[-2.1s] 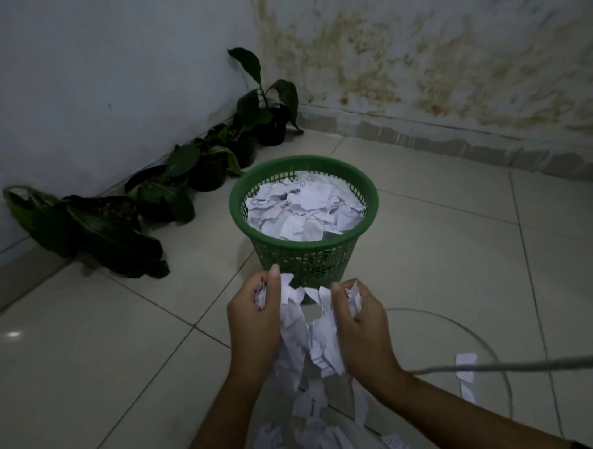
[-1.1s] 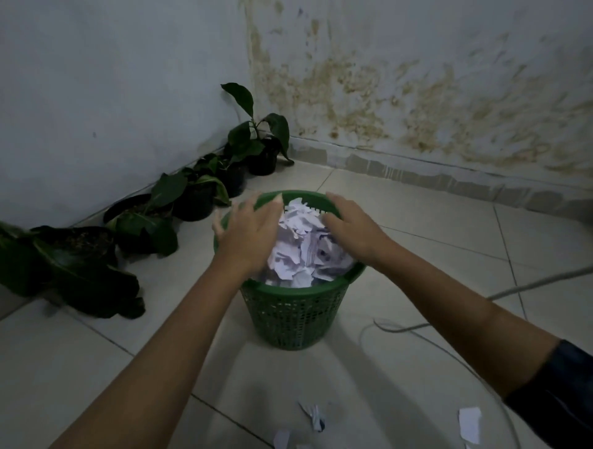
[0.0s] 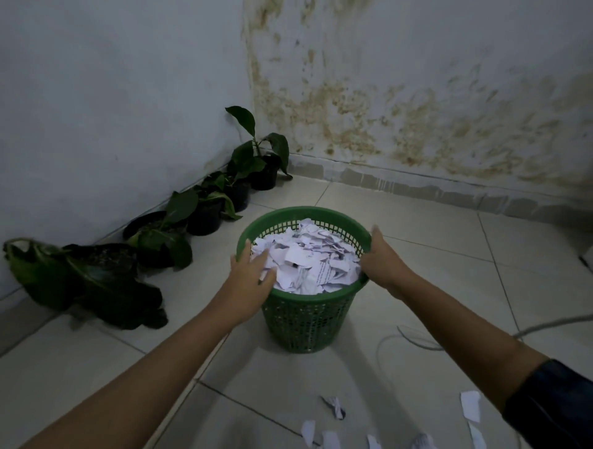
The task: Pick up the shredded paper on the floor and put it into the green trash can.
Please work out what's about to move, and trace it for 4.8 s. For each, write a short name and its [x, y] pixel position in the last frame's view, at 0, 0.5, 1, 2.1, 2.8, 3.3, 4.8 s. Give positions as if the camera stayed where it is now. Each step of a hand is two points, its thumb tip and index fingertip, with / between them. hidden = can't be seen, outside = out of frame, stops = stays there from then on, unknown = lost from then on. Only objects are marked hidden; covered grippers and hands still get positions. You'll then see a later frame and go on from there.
pile of shredded white paper: [338, 439] [338, 439] [338, 439] outside outside outside outside
left hand: [274, 269]/[267, 246] [220, 305]/[237, 270] [226, 302]/[231, 263] outside outside outside outside
right hand: [354, 260]/[357, 229] [344, 283]/[360, 273] [389, 397]/[394, 370] outside outside outside outside

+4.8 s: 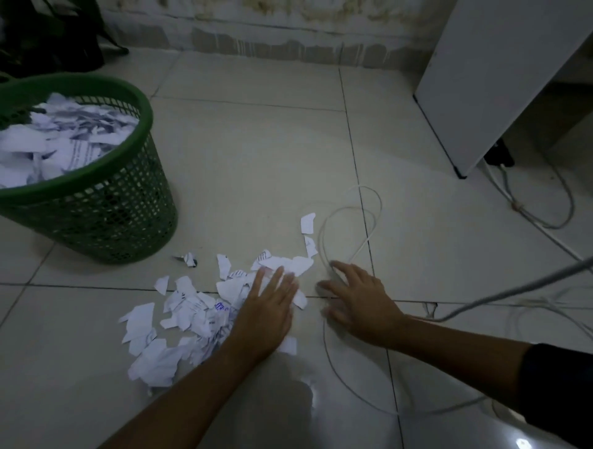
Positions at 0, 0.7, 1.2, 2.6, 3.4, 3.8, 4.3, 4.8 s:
pile of shredded white paper: [204, 315] [182, 304] [189, 305] [182, 327] [195, 321] [201, 346] [122, 231] outside
left hand: [289, 308]/[287, 288] [246, 296]/[242, 269] [297, 270]/[285, 254] [198, 392]/[146, 320] [166, 297]/[139, 265] [177, 307]/[179, 306] [80, 203]/[85, 235] outside
right hand: [323, 306]/[321, 284] [268, 264]/[278, 229] [315, 227]/[313, 196] [226, 297]/[229, 261] [166, 273]/[164, 258] [185, 297]/[186, 296] [169, 191]/[182, 220] [96, 41]/[83, 76]

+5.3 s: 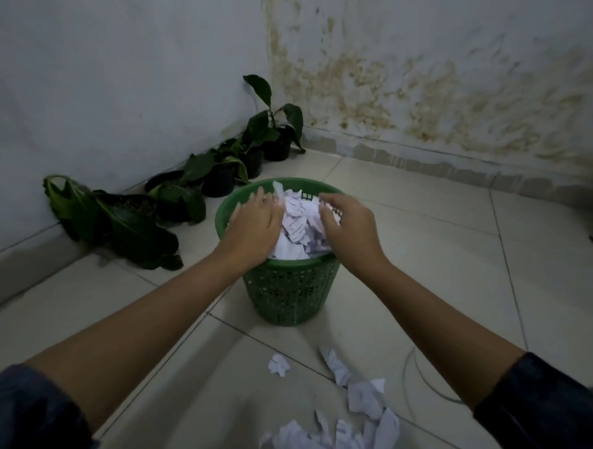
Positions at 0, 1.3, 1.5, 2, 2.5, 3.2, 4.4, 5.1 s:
pile of shredded white paper: [298, 220] [332, 409] [333, 414] [323, 431] [329, 373] [322, 196] [307, 395] [345, 335]
left hand: [278, 199]/[275, 195] [336, 441]/[315, 362] [320, 399]/[311, 341] outside/[320, 410] [311, 355]/[299, 371] [298, 208]/[281, 216] [262, 445]/[273, 403] [266, 321]/[261, 323]
right hand: [326, 204]/[322, 197] [338, 420]/[353, 360] [339, 379]/[344, 340] outside/[333, 405] [352, 340]/[364, 374] [348, 166]/[344, 198] [299, 416]/[294, 387] [336, 335]/[337, 327]

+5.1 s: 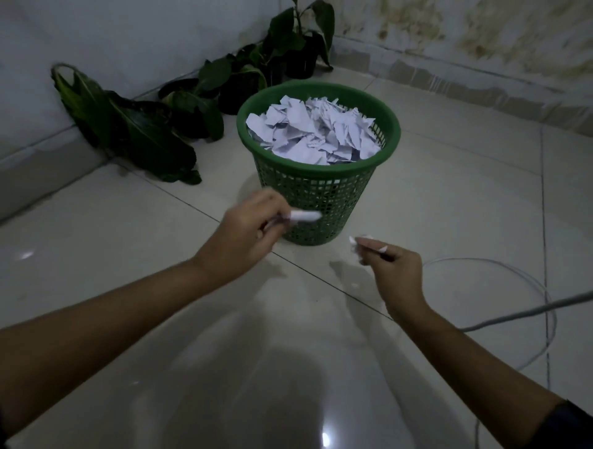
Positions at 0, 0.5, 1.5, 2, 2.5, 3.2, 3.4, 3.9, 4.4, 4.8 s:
green mesh trash can: [317, 164] [317, 164] [317, 164] [317, 164] [317, 164] [320, 169] [320, 172] [412, 19] outside outside
pile of shredded white paper: [363, 246] [390, 110] [320, 126] [320, 126] [320, 126] [317, 142] [318, 146] [399, 4] outside outside
left hand: [289, 218]/[283, 220] [290, 119]/[294, 116] [253, 149]/[245, 124] unknown
right hand: [355, 244]/[357, 236] [397, 107]/[399, 87] [350, 127]/[345, 105] [444, 177]/[435, 142] [386, 162]/[402, 141] [370, 129]/[388, 109] [371, 154]/[384, 119] outside outside outside

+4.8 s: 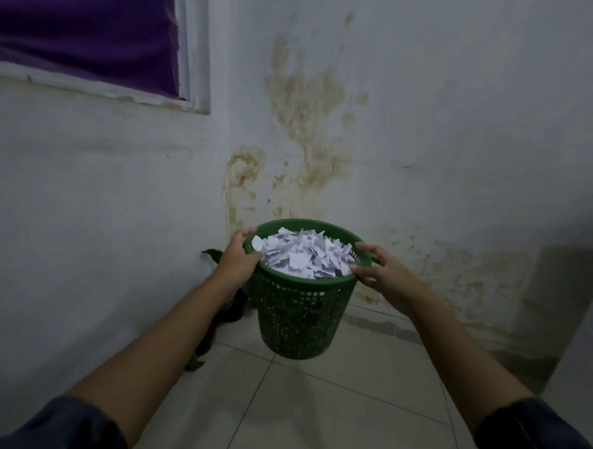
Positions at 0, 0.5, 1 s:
green mesh trash can: [302, 287] [279, 285] [273, 300]
pile of shredded white paper: [304, 254] [279, 281] [274, 301]
left hand: [263, 250]/[258, 229] [261, 273]/[249, 258] [254, 298]/[248, 285]
right hand: [349, 270]/[351, 249] [302, 288]/[306, 273] [292, 301]/[300, 289]

